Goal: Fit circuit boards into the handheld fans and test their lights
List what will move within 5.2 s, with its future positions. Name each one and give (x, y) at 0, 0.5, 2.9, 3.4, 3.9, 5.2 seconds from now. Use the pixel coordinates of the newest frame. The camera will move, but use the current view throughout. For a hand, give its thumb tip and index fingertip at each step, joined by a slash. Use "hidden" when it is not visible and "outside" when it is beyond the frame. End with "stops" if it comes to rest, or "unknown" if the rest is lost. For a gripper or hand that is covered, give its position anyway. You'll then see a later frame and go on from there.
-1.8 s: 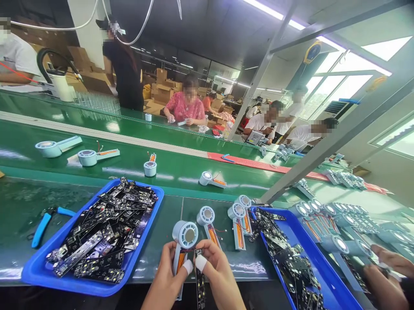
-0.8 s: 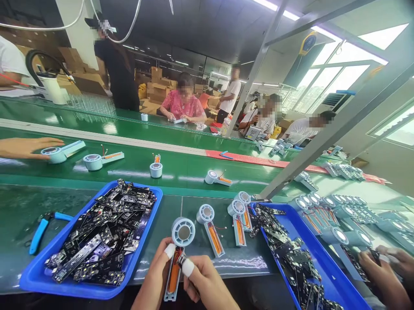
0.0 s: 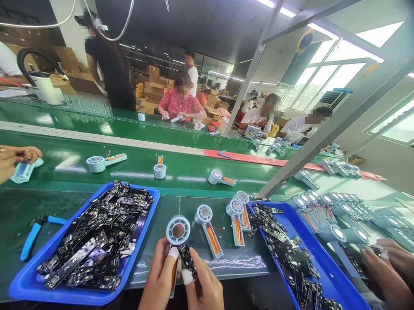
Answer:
light blue handheld fan: (177, 241) (176, 237) (174, 224) stops
light blue handheld fan: (207, 225) (207, 225) (191, 247) stops
black circuit board: (189, 263) (176, 253) (164, 240) stops
left hand: (174, 245)/(174, 238) (171, 249)/(172, 238) (180, 252)/(183, 254) (188, 254)/(187, 253) (174, 252)/(178, 253) (175, 261)/(179, 273)
right hand: (189, 274)/(188, 251) (182, 278)/(179, 247) (198, 256)/(187, 253) (193, 257)/(185, 250) (189, 254)/(180, 254) (188, 255)/(182, 259)

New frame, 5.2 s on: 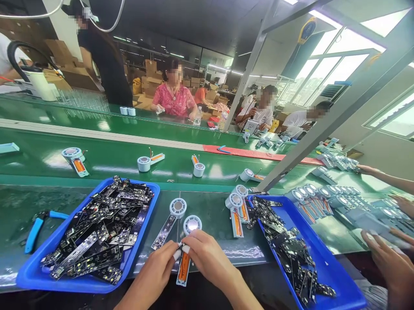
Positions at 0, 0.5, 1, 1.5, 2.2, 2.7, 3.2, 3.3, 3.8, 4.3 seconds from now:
black circuit board: (177, 249) (180, 250) (175, 249) (176, 248) (171, 255) (175, 253) (174, 251) (174, 252) (174, 256) (168, 255)
left hand: (176, 253)/(180, 263) (177, 254)/(184, 260) (173, 250)/(178, 240) (173, 251)/(179, 251) (177, 254)/(182, 255) (177, 251)/(177, 242) (177, 254)/(181, 250) stops
right hand: (189, 247)/(183, 251) (195, 244)/(187, 244) (199, 250)/(190, 254) (185, 249)/(180, 253) (188, 253)/(180, 253) (191, 245)/(184, 245) (189, 243)/(184, 246) (188, 243)/(185, 247) (193, 247)/(186, 252) (188, 246)/(180, 249)

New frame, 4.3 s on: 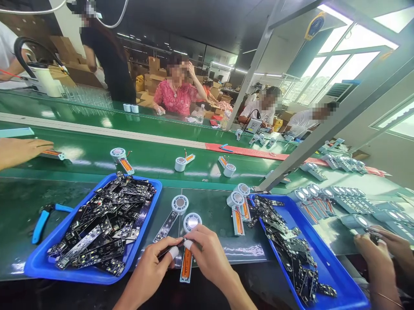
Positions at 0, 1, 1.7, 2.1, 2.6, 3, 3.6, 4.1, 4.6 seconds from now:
black circuit board: (169, 250) hidden (177, 254) (178, 254) (176, 252) (213, 265) (214, 263) (211, 247) (204, 262)
left hand: (177, 248)/(183, 243) (172, 256)/(191, 248) (176, 258)/(183, 246) (178, 257)/(186, 246) (180, 252)/(186, 243) (192, 253)/(189, 246) (192, 240)/(191, 232) (192, 238)/(191, 227) (191, 239)/(191, 233)
right hand: (189, 242)/(181, 244) (194, 244)/(191, 242) (196, 248)/(189, 246) (193, 246)/(185, 243) (190, 240)/(183, 244) (200, 242)/(198, 241) (203, 247)/(204, 236) (208, 243)/(205, 241) (200, 270)/(205, 279)

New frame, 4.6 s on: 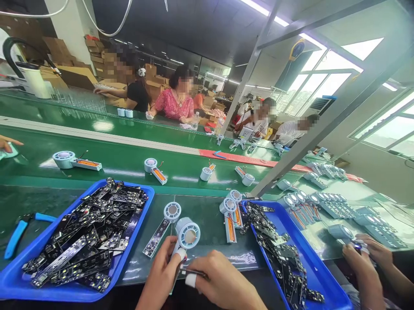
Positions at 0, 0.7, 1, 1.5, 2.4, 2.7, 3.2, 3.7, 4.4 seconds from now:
light blue handheld fan: (185, 244) (187, 241) (186, 239) (182, 237) (198, 224) (202, 219) stops
black circuit board: (196, 273) (194, 271) (194, 265) (186, 252) (202, 235) (205, 230) (206, 234) stops
left hand: (183, 249)/(184, 242) (184, 251)/(183, 238) (183, 246)/(183, 239) (180, 247)/(178, 234) (192, 238)/(194, 231) (161, 244)/(163, 228) unknown
right hand: (192, 281)/(196, 291) (193, 254)/(190, 278) (189, 273)/(193, 250) (189, 271)/(192, 242) (203, 252)/(209, 229) (209, 243)/(211, 224) (209, 247)/(205, 233) stops

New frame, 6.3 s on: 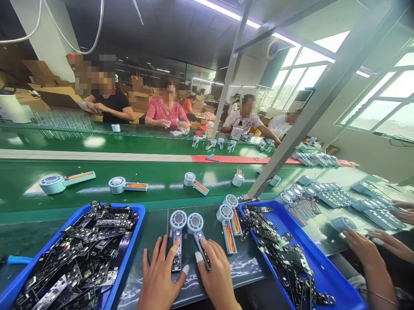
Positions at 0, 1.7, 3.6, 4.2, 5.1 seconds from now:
light blue handheld fan: (177, 232) (187, 176) stops
light blue handheld fan: (198, 233) (197, 174) stops
black circuit board: (177, 251) (192, 181) stops
black circuit board: (203, 250) (201, 180) stops
light blue handheld fan: (124, 185) (131, 185) (189, 238) (196, 238) (190, 233)
light blue handheld fan: (61, 183) (61, 183) hidden (180, 239) (173, 236)
light blue handheld fan: (194, 183) (194, 183) (219, 180) (208, 221) (213, 230)
right hand: (204, 257)/(200, 240) (141, 194)/(141, 189) (220, 182)/(221, 181) (211, 238)/(206, 231) (184, 250)/(172, 247)

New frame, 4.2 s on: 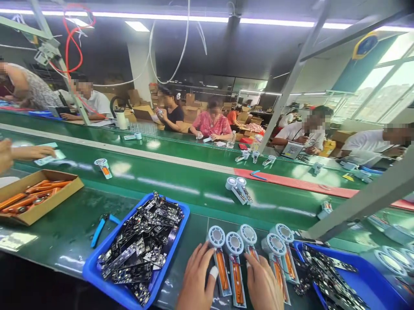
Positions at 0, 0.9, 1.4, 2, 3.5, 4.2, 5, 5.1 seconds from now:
light blue handheld fan: (219, 251) (214, 244) (210, 259) stops
light blue handheld fan: (250, 244) (259, 257) stops
black circuit board: hidden (175, 228) (190, 263) stops
left hand: (208, 270)/(213, 249) (177, 234)/(176, 229) (199, 263)/(193, 258) (201, 263)/(198, 275) (194, 271)/(200, 270) (191, 270)/(194, 264) (200, 267)/(200, 274) (200, 269)/(199, 275)
right hand: (254, 265)/(246, 254) (224, 264)/(213, 255) (211, 268)/(203, 265) (206, 270)/(199, 267) (220, 270)/(211, 257) (211, 268)/(206, 265) (204, 273)/(197, 270) (204, 275)/(198, 272)

